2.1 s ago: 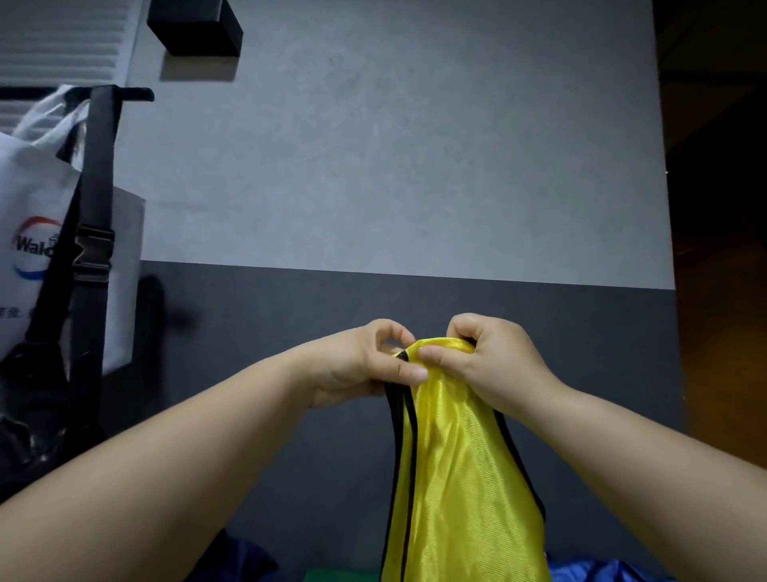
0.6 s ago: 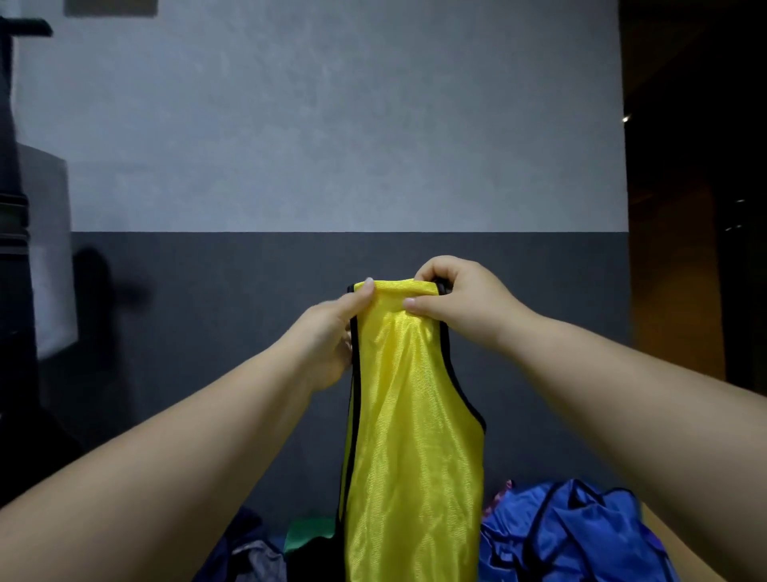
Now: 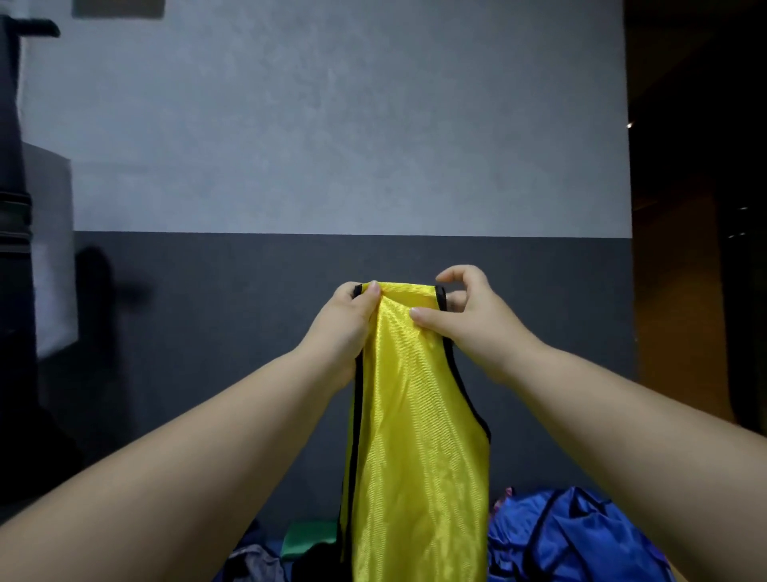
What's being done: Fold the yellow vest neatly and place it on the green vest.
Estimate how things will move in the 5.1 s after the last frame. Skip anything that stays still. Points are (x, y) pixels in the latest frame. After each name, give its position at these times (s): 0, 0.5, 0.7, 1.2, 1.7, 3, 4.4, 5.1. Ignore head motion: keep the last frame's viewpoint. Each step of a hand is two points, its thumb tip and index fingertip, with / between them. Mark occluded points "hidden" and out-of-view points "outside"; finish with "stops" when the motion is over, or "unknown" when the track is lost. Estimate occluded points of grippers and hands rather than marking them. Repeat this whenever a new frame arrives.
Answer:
yellow vest with black trim: (417, 462) (371, 438) (357, 442) (371, 445) (404, 454) (456, 468) (511, 455) (506, 462)
left hand: (378, 278)/(382, 294) (358, 261)/(361, 280) (330, 260)/(334, 278) (361, 280)/(361, 293) (381, 297)/(381, 301) (442, 352)/(409, 338) (461, 445)/(465, 414) (418, 453)/(428, 430)
right hand: (408, 310)/(432, 279) (388, 413)/(386, 407) (394, 436)/(412, 441) (393, 328)/(406, 314) (391, 294)/(407, 313) (408, 264)/(439, 298) (455, 222)/(487, 252) (470, 233)/(503, 258)

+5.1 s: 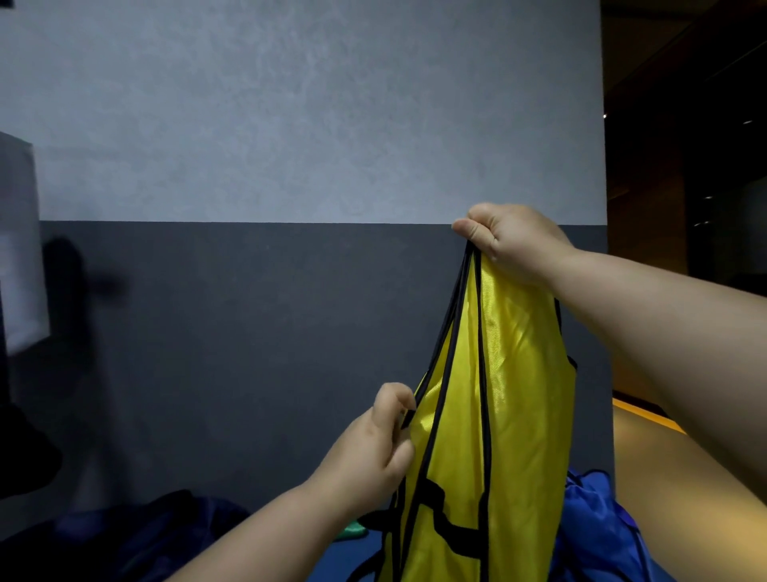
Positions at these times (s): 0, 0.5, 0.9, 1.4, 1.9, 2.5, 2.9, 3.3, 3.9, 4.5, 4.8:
yellow vest with black trim: (491, 438) (481, 433) (492, 434) (507, 437) (495, 438) (501, 435) (477, 448) (460, 454) (467, 465) (420, 480) (417, 505)
left hand: (407, 434)/(417, 411) (411, 438)/(404, 436) (408, 446)/(419, 415) (445, 439)/(442, 455) (403, 431)/(433, 444) (448, 425)/(423, 450) (398, 433)/(384, 454) (384, 428)/(403, 401) (404, 425)/(416, 416) (381, 404)/(385, 401) (409, 413)/(409, 411)
right hand: (455, 219)/(487, 243) (454, 215)/(488, 237) (453, 213)/(487, 237) (454, 211)/(486, 235) (457, 211)/(494, 236) (447, 200)/(477, 224) (497, 226)/(528, 259) (503, 239)/(533, 275) (520, 252)/(533, 271) (487, 323)/(510, 342) (411, 416)/(412, 405)

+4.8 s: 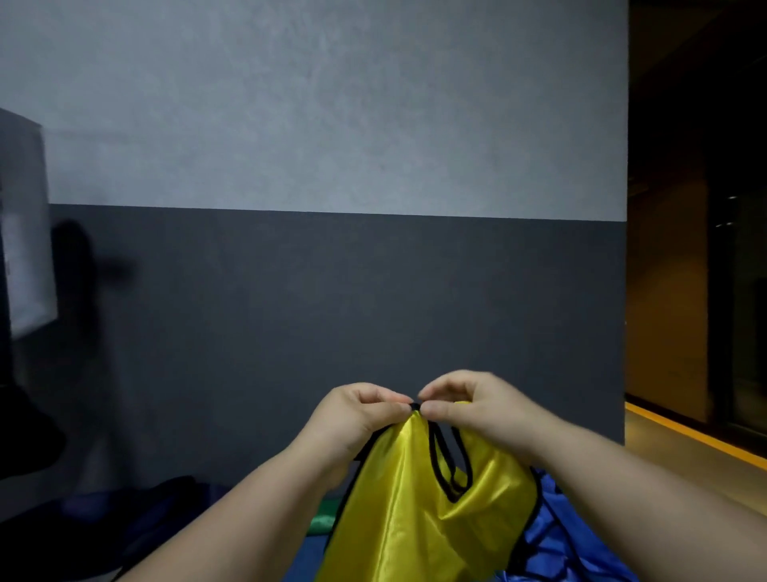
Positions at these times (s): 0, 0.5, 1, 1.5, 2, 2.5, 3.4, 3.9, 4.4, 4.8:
yellow vest with black trim: (419, 504) (426, 516) (399, 518) (333, 495) outside (417, 565) outside outside outside outside
left hand: (414, 409)/(414, 407) (411, 431)/(387, 416) (400, 445)/(392, 430) (345, 420)/(353, 383) (365, 581)/(375, 562) (350, 529)/(370, 492) outside outside outside (315, 559)/(320, 552)
right hand: (417, 413)/(418, 401) (403, 417)/(411, 433) (380, 414)/(385, 418) (387, 381)/(389, 386) (469, 534)/(475, 545) (494, 520)/(494, 527) (507, 537)/(507, 562) (505, 548)/(514, 574) (506, 547)/(515, 573) (501, 542)/(513, 571)

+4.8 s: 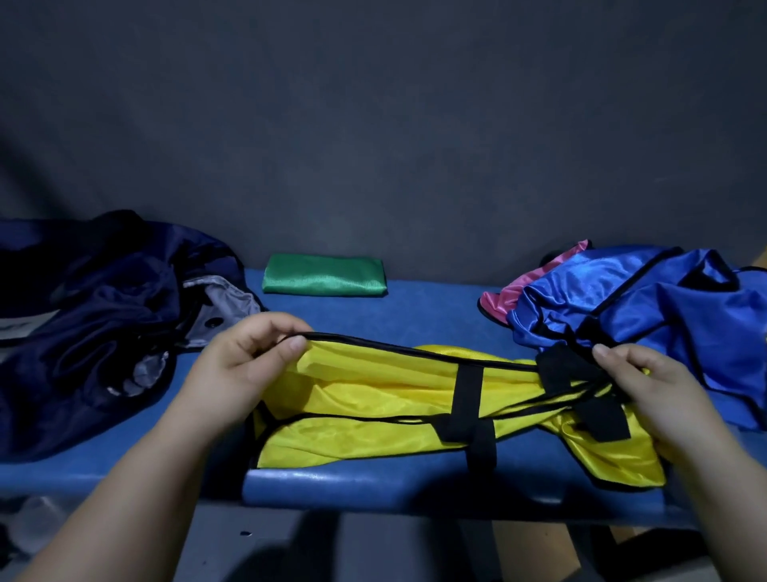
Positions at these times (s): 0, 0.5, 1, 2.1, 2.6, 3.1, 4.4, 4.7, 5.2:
yellow vest with black trim: (437, 398) (440, 400) (442, 400) (441, 412) stops
left hand: (306, 340)/(313, 336) (305, 354)/(306, 349) (338, 413)/(337, 402) (320, 389)/(330, 384) (347, 449)/(328, 424) (311, 439)/(333, 418) (278, 382)/(328, 356) (331, 385)/(340, 352) (330, 366)/(354, 351)

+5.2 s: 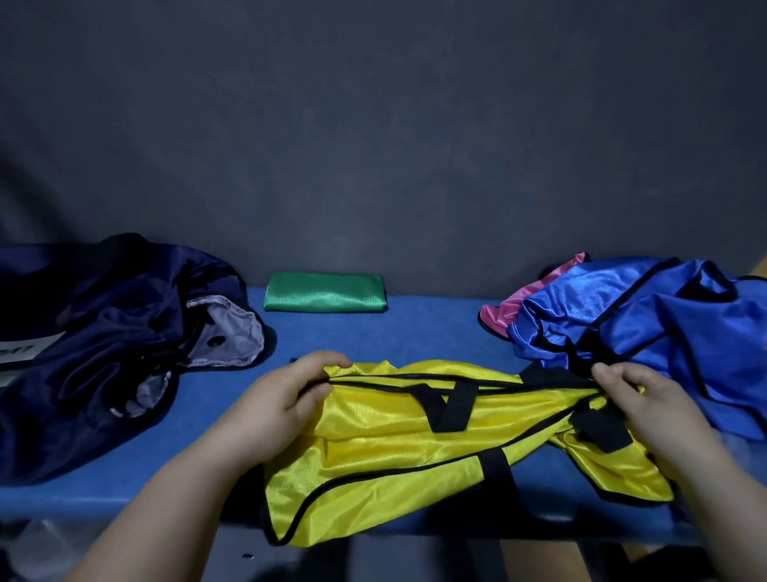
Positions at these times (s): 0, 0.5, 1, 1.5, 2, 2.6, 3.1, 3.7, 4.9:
yellow vest with black trim: (443, 432) (442, 435) (443, 435) (441, 419) (446, 417) (449, 415) (447, 406) (454, 412) (399, 437)
left hand: (331, 384)/(354, 369) (346, 455)/(346, 462) (349, 501)/(341, 484) (302, 388)/(317, 385) (338, 439)/(338, 420) (316, 409)/(348, 435) (351, 429)/(337, 446) (326, 394)/(303, 409) (156, 303)/(149, 303)
right hand: (589, 366)/(589, 386) (582, 371)/(594, 393) (579, 367)/(592, 392) (586, 366)/(595, 394) (587, 365)/(611, 404) (587, 363)/(605, 403) (587, 362)/(603, 404) (584, 369)/(595, 401) (585, 352)/(602, 337)

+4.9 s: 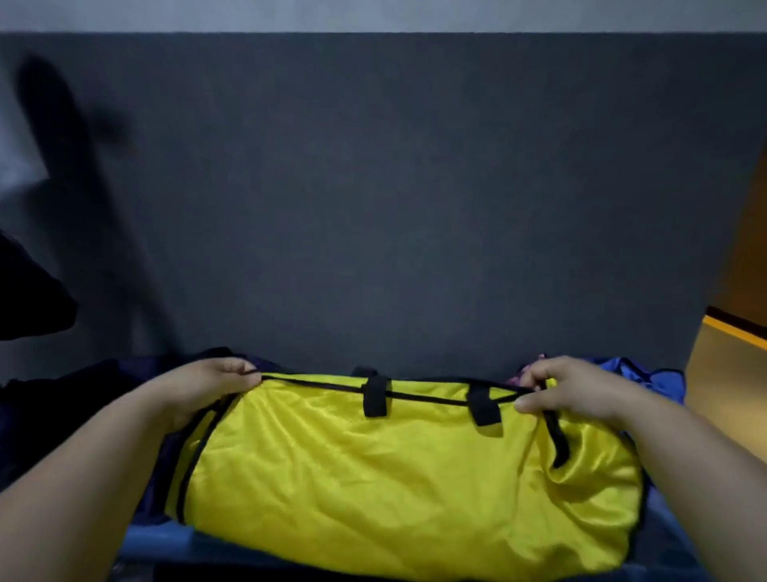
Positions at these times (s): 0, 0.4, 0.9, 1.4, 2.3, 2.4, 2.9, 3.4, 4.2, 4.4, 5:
yellow vest with black trim: (407, 468) (408, 495) (417, 499) (420, 496) (433, 491) (430, 492) (441, 490) (427, 481) (431, 489) (430, 489) (418, 486)
left hand: (272, 386)/(259, 389) (287, 415)/(284, 406) (410, 480)/(411, 471) (428, 460)/(415, 435) (492, 434)/(478, 437) (514, 471)/(505, 462) (538, 469)/(517, 441) (569, 514)/(557, 517) (572, 541)/(570, 491) (579, 549)/(571, 486) (481, 386)/(502, 422)
right hand: (511, 410)/(521, 402) (487, 428)/(503, 428) (573, 453)/(574, 424) (611, 436)/(627, 416) (618, 426)/(628, 428) (619, 425)/(628, 427) (613, 417)/(622, 418) (605, 410)/(609, 410) (611, 411)/(613, 416) (609, 411)/(609, 414) (507, 435)/(507, 407)

